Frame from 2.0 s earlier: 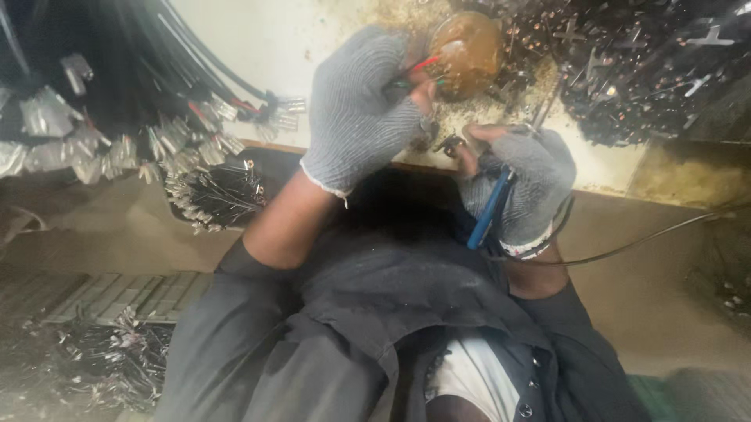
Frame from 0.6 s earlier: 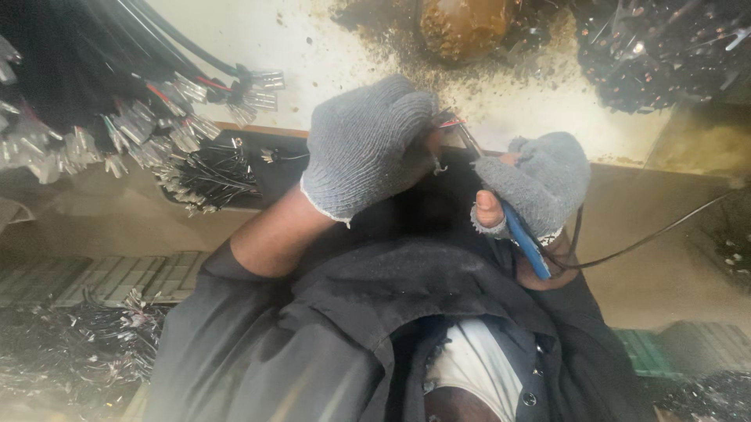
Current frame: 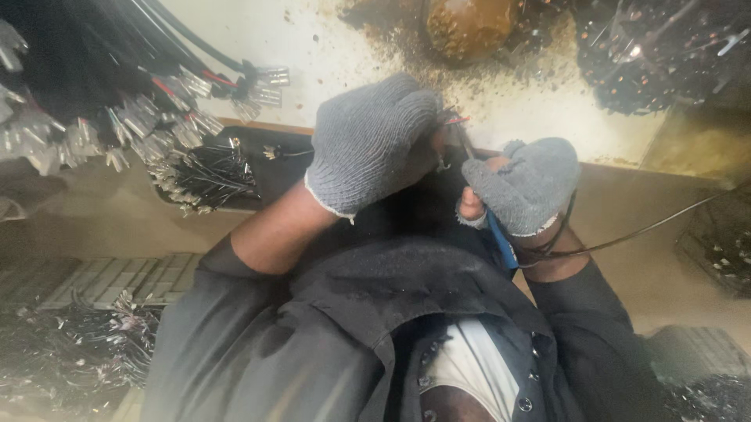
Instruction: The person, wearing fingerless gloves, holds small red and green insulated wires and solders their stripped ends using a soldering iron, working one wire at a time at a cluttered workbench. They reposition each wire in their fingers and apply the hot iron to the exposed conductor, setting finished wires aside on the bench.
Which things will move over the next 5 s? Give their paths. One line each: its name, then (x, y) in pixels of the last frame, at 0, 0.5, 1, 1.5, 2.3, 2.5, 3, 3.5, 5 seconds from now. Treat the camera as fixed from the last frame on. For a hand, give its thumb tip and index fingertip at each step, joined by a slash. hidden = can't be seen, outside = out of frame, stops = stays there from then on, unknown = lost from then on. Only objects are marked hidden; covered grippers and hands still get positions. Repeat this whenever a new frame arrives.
blue-handled soldering iron: (487, 205) (488, 213) (511, 189) (543, 126) (547, 145) (545, 148) (551, 140) (544, 141) (507, 149)
black cable with red and green wires: (447, 118) (446, 122) (447, 120) (447, 123) (451, 147) (450, 146) (396, 36) (407, 42) (440, 120)
small round black connector: (451, 115) (450, 118) (450, 116) (452, 113) (454, 109) (447, 96) hidden hidden (448, 118)
left hand: (437, 126)/(426, 122) (437, 128)/(423, 123) (436, 121)/(425, 120) (443, 137)/(433, 120) (440, 161)/(436, 149) (444, 154)/(432, 147) (415, 55)/(399, 48) (432, 52)/(412, 41) (434, 132)/(420, 126)
right hand: (463, 184)/(471, 180) (473, 185)/(477, 201) (486, 176)/(501, 155) (467, 126)/(472, 121) (467, 158)/(477, 145) (470, 161)/(482, 152) (480, 120)/(493, 118) (476, 119)/(483, 118) (457, 123)/(469, 107)

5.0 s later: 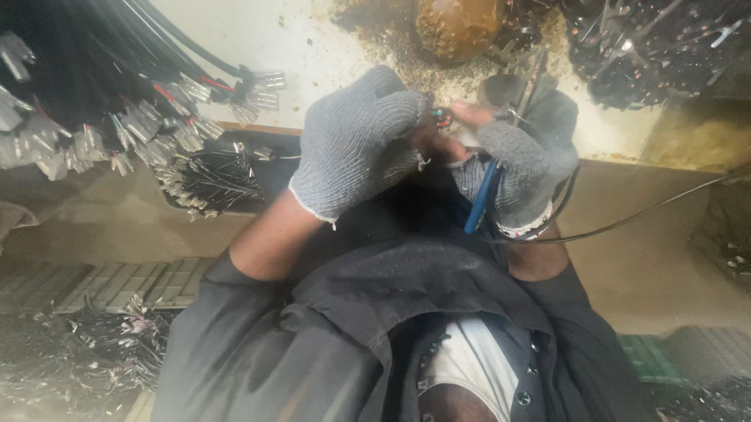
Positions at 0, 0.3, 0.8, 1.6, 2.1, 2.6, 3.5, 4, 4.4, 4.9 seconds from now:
blue-handled soldering iron: (502, 147) (504, 143) (497, 199) (482, 204) (477, 203) (575, 146) (554, 139) (560, 123) (545, 121) (491, 144)
black cable with red and green wires: (434, 120) (433, 116) (435, 112) (435, 117) (437, 117) (438, 116) (438, 114) (379, 179) hidden hidden
small round black connector: (442, 117) (440, 113) (444, 113) (443, 114) (444, 115) (446, 114) (445, 111) (422, 195) hidden hidden
small round black connector: hidden hidden hidden hidden hidden hidden (495, 92) (488, 85) (481, 95) (472, 91)
left hand: (429, 131)/(415, 126) (432, 124)/(409, 123) (431, 121)/(417, 119) (434, 122)/(413, 120) (429, 125)/(418, 122) (436, 115)/(418, 117) (434, 117)/(422, 109) (350, 186)/(355, 162) unknown
right hand: (452, 123)/(463, 106) (458, 125)/(467, 108) (457, 198)/(477, 154) (467, 174)/(469, 188) (470, 187)/(470, 195) (532, 118)/(527, 135) (532, 91)/(530, 93) (490, 110)/(517, 96) (492, 96)/(525, 81) (464, 144)/(469, 138)

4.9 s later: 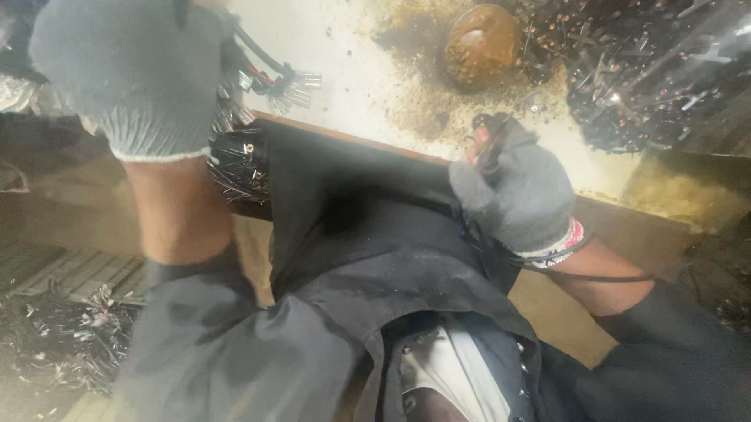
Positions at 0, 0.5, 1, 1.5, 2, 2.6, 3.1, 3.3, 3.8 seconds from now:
blue-handled soldering iron: (493, 170) (517, 161) (569, 193) (524, 183) (525, 207) (522, 202) (527, 228) (558, 183) (505, 164)
black cable with red and green wires: hidden hidden (439, 191) (429, 172) (397, 207) (403, 179) (398, 221) (404, 108) (411, 66)
small round black connector: (482, 122) (483, 122) (481, 125) (481, 125) (481, 125) (481, 125) (481, 125) (481, 125) (473, 135)
left hand: (194, 1)/outside (224, 3)/(209, 7) (368, 212)/(369, 196) (442, 180)/(433, 168) (399, 252)/(397, 221) (427, 194)/(422, 182) (409, 229)/(403, 220) (422, 125)/(411, 115) (436, 79)/(429, 44)
right hand: (469, 167)/(474, 163) (469, 139)/(489, 146) (482, 190)/(494, 166) (470, 183)/(451, 171) (426, 207)/(440, 197) (444, 198)/(450, 191) (450, 233)/(453, 217) (489, 157)/(496, 155) (489, 138)/(481, 125)

